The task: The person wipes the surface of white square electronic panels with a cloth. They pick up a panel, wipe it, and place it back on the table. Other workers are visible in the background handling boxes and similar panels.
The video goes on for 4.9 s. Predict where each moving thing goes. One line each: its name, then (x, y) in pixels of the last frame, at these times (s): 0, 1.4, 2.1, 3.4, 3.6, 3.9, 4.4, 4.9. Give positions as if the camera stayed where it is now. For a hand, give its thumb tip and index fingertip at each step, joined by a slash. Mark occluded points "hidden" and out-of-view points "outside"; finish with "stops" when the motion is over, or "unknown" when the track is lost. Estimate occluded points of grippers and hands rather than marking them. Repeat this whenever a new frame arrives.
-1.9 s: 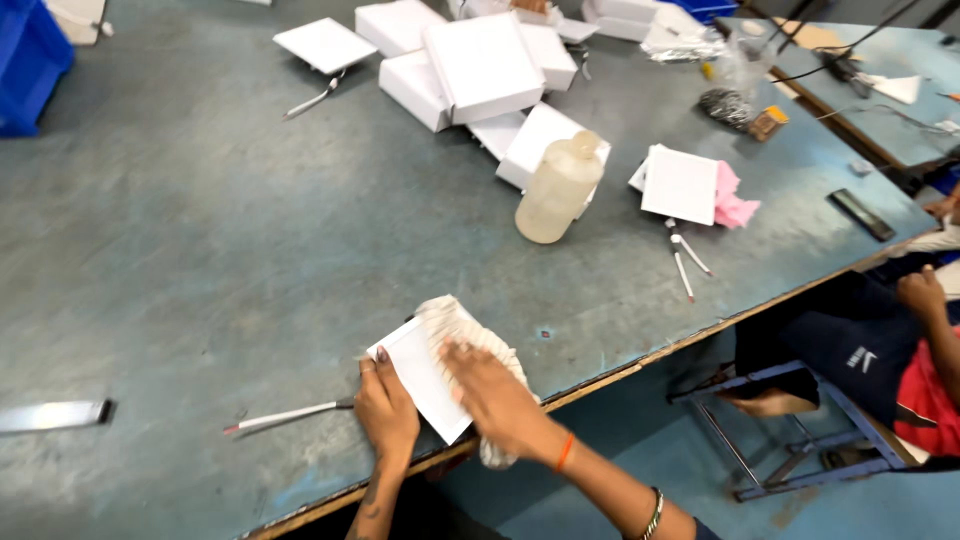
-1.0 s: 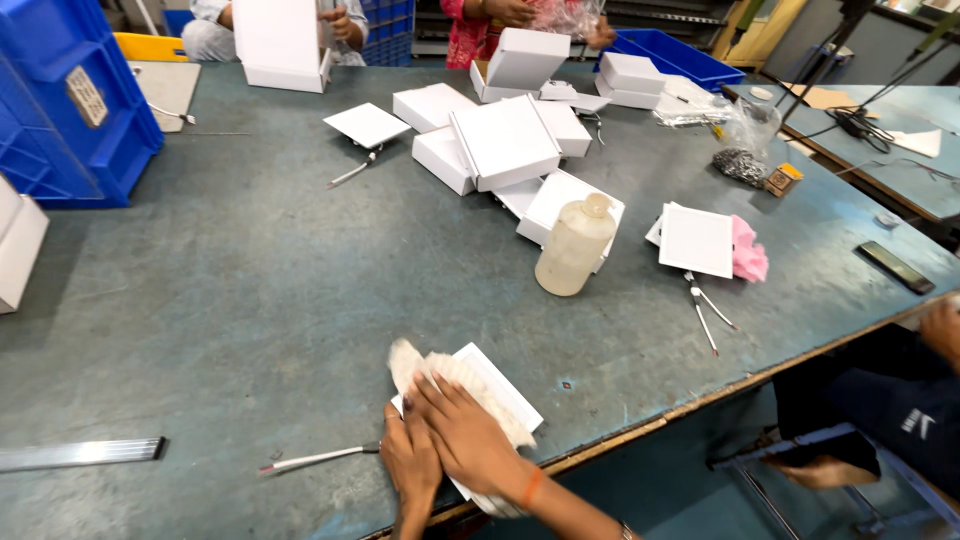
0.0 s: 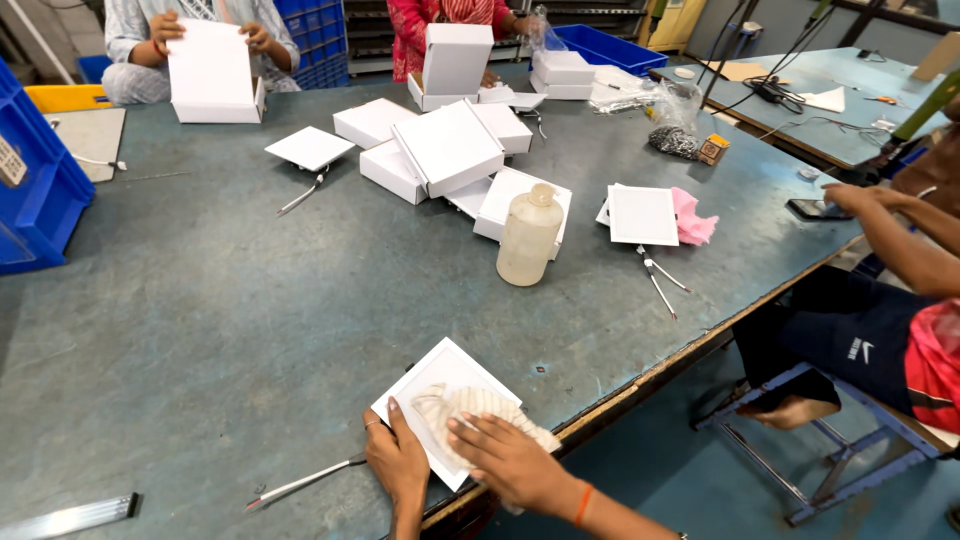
white square LED panel with wire: (447, 411) (442, 393) (356, 200) (356, 200) (356, 200) (356, 200) (348, 203) (429, 345)
off-white striped cloth: (480, 420) (486, 402) (471, 311) (572, 316) (562, 320) (556, 305) (565, 314) (579, 310)
left hand: (391, 402)/(393, 409) (395, 414)/(368, 399) (396, 405)/(393, 398) (379, 232)/(387, 242) (368, 222)/(375, 233) (375, 229)/(381, 237) (383, 222)/(386, 228) (420, 394)/(422, 406)
right hand: (472, 474)/(451, 435) (491, 414)/(470, 396) (459, 295)/(443, 281) (586, 316)/(576, 296) (583, 320)/(573, 303) (571, 312)/(560, 294) (580, 318)/(570, 294) (580, 301)/(580, 289)

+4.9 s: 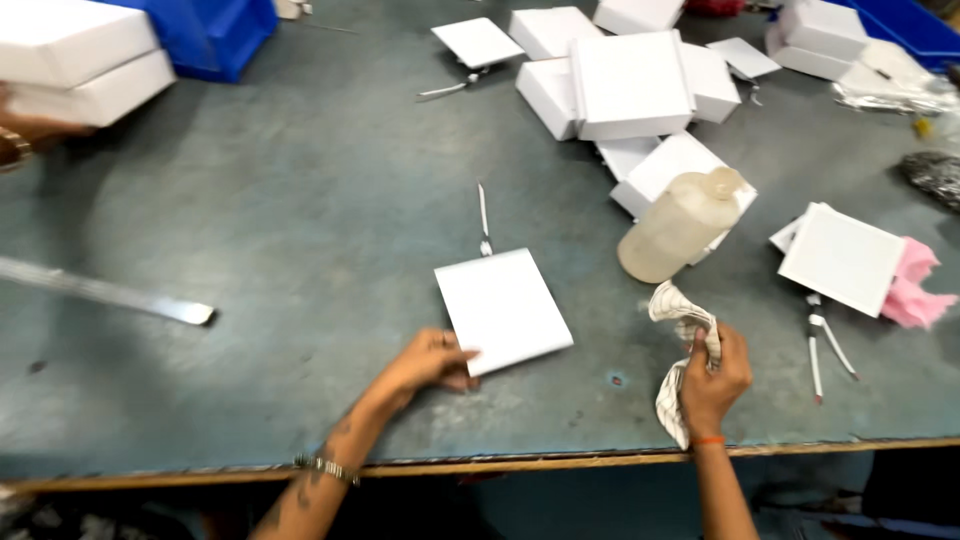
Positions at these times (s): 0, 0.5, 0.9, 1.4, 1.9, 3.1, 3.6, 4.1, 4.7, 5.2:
white square LED panel with wire: (502, 310) (465, 407) (471, 406) (465, 407) (465, 408) (471, 412) (467, 409) (467, 406) (464, 401) (464, 392)
off-white striped cloth: (686, 348) (506, 355) (524, 359) (548, 375) (545, 387) (561, 404) (603, 378) (514, 418) (516, 416) (514, 397)
left hand: (474, 351)/(472, 362) (435, 375)/(416, 369) (435, 374)/(424, 375) (433, 376)/(427, 368) (430, 379)/(421, 370) (437, 380)/(433, 372) (434, 376)/(426, 371) (427, 373)/(430, 369) (441, 371)/(427, 370) (455, 376)/(438, 362)
right hand: (692, 338)/(699, 325) (504, 373)/(516, 333) (527, 382)/(524, 358) (562, 363)/(550, 351) (522, 372)/(524, 362) (542, 378)/(542, 371) (607, 324)/(598, 328) (488, 471)/(487, 411) (503, 463)/(482, 425) (490, 423)/(476, 392)

